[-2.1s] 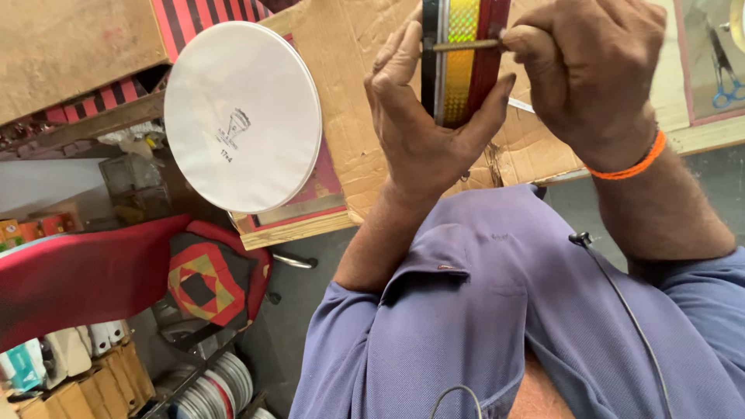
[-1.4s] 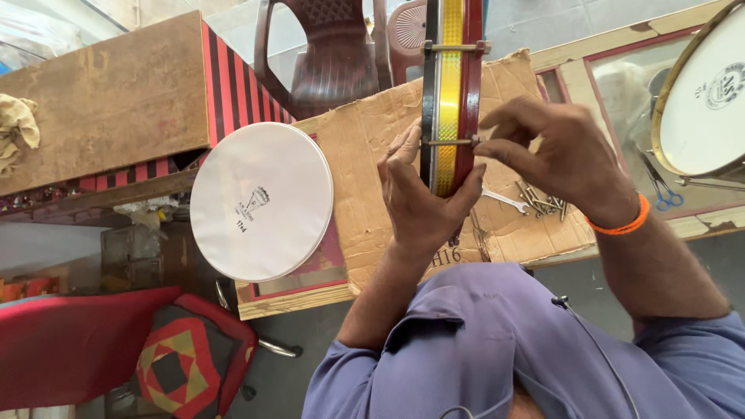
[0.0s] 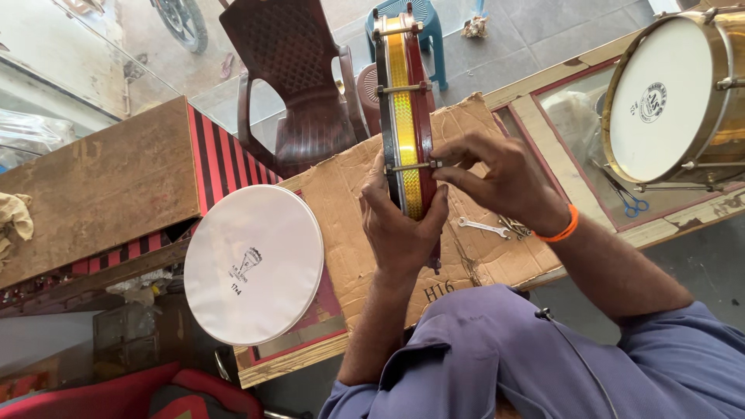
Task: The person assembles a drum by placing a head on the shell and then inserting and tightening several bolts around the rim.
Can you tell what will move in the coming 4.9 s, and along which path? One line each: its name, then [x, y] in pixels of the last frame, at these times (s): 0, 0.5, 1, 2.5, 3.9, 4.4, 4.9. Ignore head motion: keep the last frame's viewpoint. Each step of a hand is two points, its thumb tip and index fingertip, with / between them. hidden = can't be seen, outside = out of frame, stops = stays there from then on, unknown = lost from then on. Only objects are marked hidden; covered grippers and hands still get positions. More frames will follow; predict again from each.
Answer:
red drum with gold band: [404, 122] [405, 119] [407, 123] [407, 127] [421, 182] [412, 211] [452, 216]
long brass bolt: [410, 168] [410, 164] [410, 166] [413, 165] [423, 184] [412, 198] hidden
small metal nut: [439, 164] [433, 159] [435, 163] [442, 163] [450, 181] [441, 195] hidden
left hand: [444, 191]/[384, 163] [445, 191]/[376, 162] [443, 189]/[390, 170] [444, 192]/[384, 164] [424, 210]/[382, 185] [412, 231]/[376, 209] [335, 260]/[326, 255]
right hand: [438, 175]/[439, 155] [435, 167]/[440, 156] [439, 162]/[447, 162] [439, 175]/[451, 154] [535, 158]/[525, 159] [522, 238]/[522, 235] [487, 232]/[497, 230]

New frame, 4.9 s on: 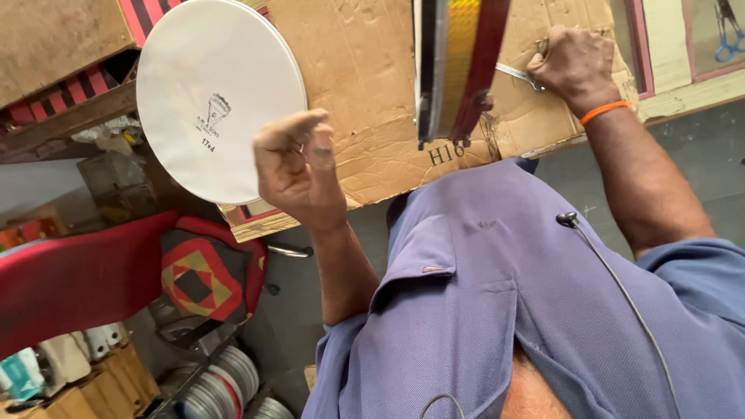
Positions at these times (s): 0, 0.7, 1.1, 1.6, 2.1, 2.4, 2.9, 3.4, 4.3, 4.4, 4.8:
red drum with gold band: [459, 58] [459, 58] [459, 58] [516, 54] [524, 48] [528, 49] [526, 46] [522, 43] [516, 36] [514, 35] [521, 32]
long brass bolt: hidden [502, 171] [453, 118] [469, 72] [478, 77] [485, 87] [513, 81] [544, 67] [533, 74] stops
left hand: [320, 129]/[308, 122] [488, 183]/[484, 162] [420, 107]/[421, 95] [423, 82]/[422, 73] [431, 87]/[431, 81] [443, 96]/[440, 85] [476, 91]/[474, 74] [494, 83]/[490, 73] [486, 83]/[483, 69] [486, 83]/[483, 69] [474, 97]/[487, 66]
right hand: [540, 56]/[555, 53] [511, 179]/[530, 164] [557, 130]/[586, 102] [510, 126]/[533, 102] [514, 121]/[529, 91] [518, 123]/[531, 98] [513, 124]/[524, 95] [503, 121]/[519, 98] [501, 125]/[509, 101] [500, 126]/[511, 102] [501, 128]/[516, 107]

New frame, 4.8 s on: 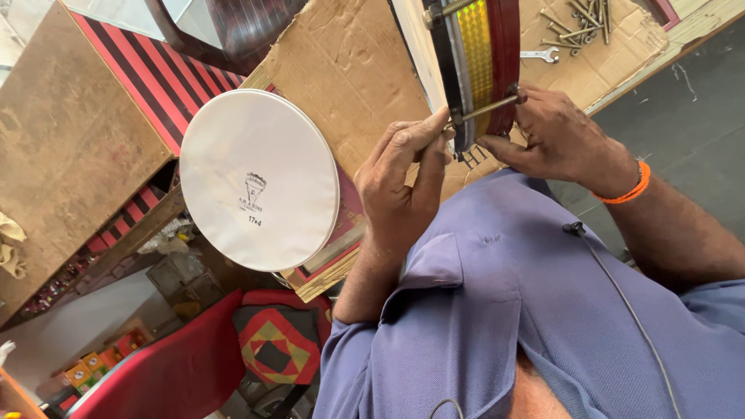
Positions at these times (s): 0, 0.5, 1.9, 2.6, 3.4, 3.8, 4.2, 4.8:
red drum with gold band: [468, 68] [467, 79] [470, 98] [434, 106] [443, 112] [426, 120] [436, 133] [455, 130]
long brass bolt: [484, 109] [483, 109] [447, 94] [406, 58] [420, 70] [394, 107] [389, 75] [401, 49]
left hand: [441, 136]/[442, 109] [452, 144]/[439, 120] [522, 112]/[381, 91] [488, 82]/[350, 72] [494, 76]/[341, 56] [479, 85]/[352, 76] [480, 79]/[370, 76] [486, 71]/[387, 74]
right hand: [482, 146]/[490, 124] [480, 149]/[479, 124] [500, 61]/[475, 31] [329, 68]/[350, 16] [674, 66]/[674, 63] [636, 79]/[648, 77] [623, 88]/[629, 86] [581, 92]/[579, 90]

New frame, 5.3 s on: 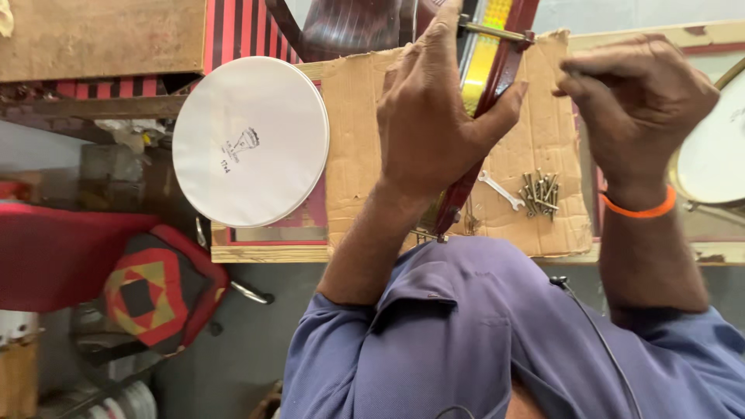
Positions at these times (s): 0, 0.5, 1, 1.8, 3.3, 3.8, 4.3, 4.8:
red drum with gold band: [483, 93] [483, 94] [476, 75] [484, 95] hidden hidden [422, 140] [473, 83]
long brass bolt: [495, 31] [495, 44] [480, 51] [486, 65] hidden hidden hidden [485, 48]
small metal nut: [561, 77] [542, 53] [520, 56] [520, 72] hidden hidden hidden hidden
left hand: [517, 88]/[450, 3] [517, 99]/[443, 14] [510, 99]/[440, 14] [516, 109]/[449, 27] unknown
right hand: [568, 77]/[580, 65] [537, 55]/[560, 45] [523, 56]/[536, 50] [526, 74]/[538, 82] [422, 138]/[412, 130] [438, 126]/[433, 120] [443, 103]/[443, 97] [524, 70]/[533, 66]

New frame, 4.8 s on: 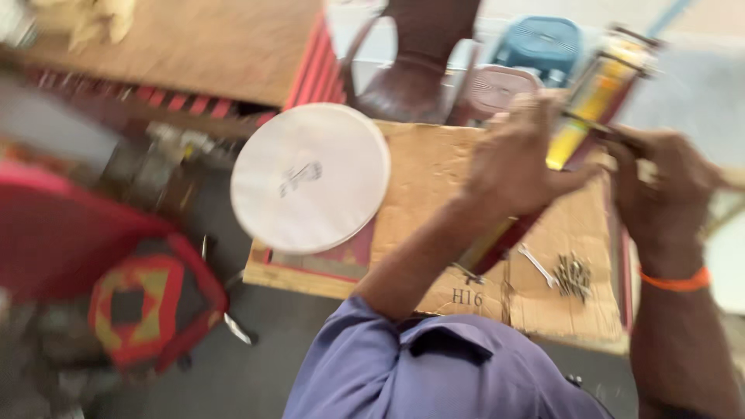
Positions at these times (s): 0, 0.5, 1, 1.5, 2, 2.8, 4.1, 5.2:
red drum with gold band: [565, 145] [596, 156] [589, 156] [593, 153] [594, 154] [596, 160] [586, 159] [584, 187]
long brass bolt: hidden [697, 66] [679, 66] [681, 61] [685, 57] [692, 65] hidden hidden
long brass bolt: [584, 121] [637, 130] [625, 132] [626, 125] [630, 121] [636, 129] [633, 107] hidden
small metal nut: hidden [727, 80] [710, 81] [712, 74] [714, 71] [723, 79] hidden hidden
small metal nut: hidden [653, 147] [652, 150] [653, 143] [657, 141] [655, 151] [659, 125] hidden
left hand: [594, 168]/[552, 96] [641, 176]/[625, 94] [628, 174]/[603, 95] [630, 168]/[605, 92] [631, 180]/[605, 81] [627, 184]/[618, 90] [600, 191]/[572, 131] [472, 191]/[476, 183]
right hand: [612, 146]/[624, 144] [654, 151]/[659, 146] [646, 156]/[665, 141] [652, 141]/[663, 147] [648, 154]/[672, 145] [645, 158]/[662, 151] [596, 331]/[603, 333] [637, 281]/[643, 269]

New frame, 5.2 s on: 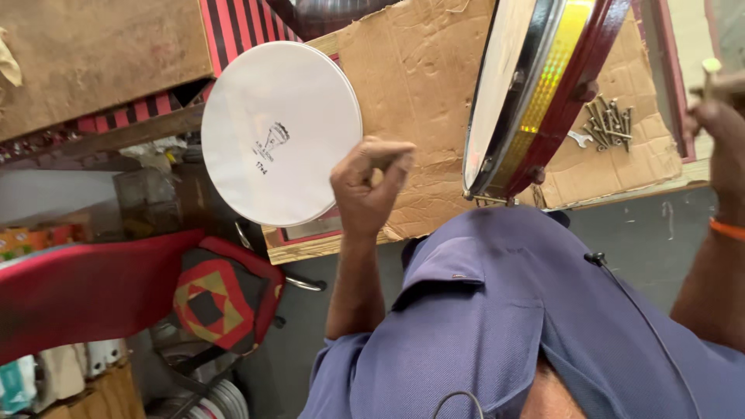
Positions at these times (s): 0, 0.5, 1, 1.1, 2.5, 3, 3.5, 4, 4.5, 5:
red drum with gold band: [541, 93] [541, 93] [521, 102] [523, 99] [543, 88] [548, 85] [539, 91] [548, 89] [539, 79] [488, 96]
long brass bolt: [709, 84] [514, 201] [454, 72] [460, 66] [541, 78] [545, 78] [537, 84] [549, 87] [538, 88] [489, 74]
left hand: [409, 154]/[409, 146] [495, 215]/[490, 190] [412, 80]/[414, 64] [417, 75]/[418, 58] [492, 80]/[493, 65] [485, 94]/[493, 69] [486, 89]/[490, 71] [499, 99]/[501, 66] [564, 152]/[489, 56] [535, 125]/[448, 61]
right hand: [670, 135]/[676, 115] [529, 212]/[525, 187] [512, 179]/[527, 125] [513, 176]/[525, 146] [523, 180]/[547, 177] [524, 179]/[542, 171] [520, 183]/[531, 172] [524, 184]/[529, 164] [526, 188]/[534, 168] unknown

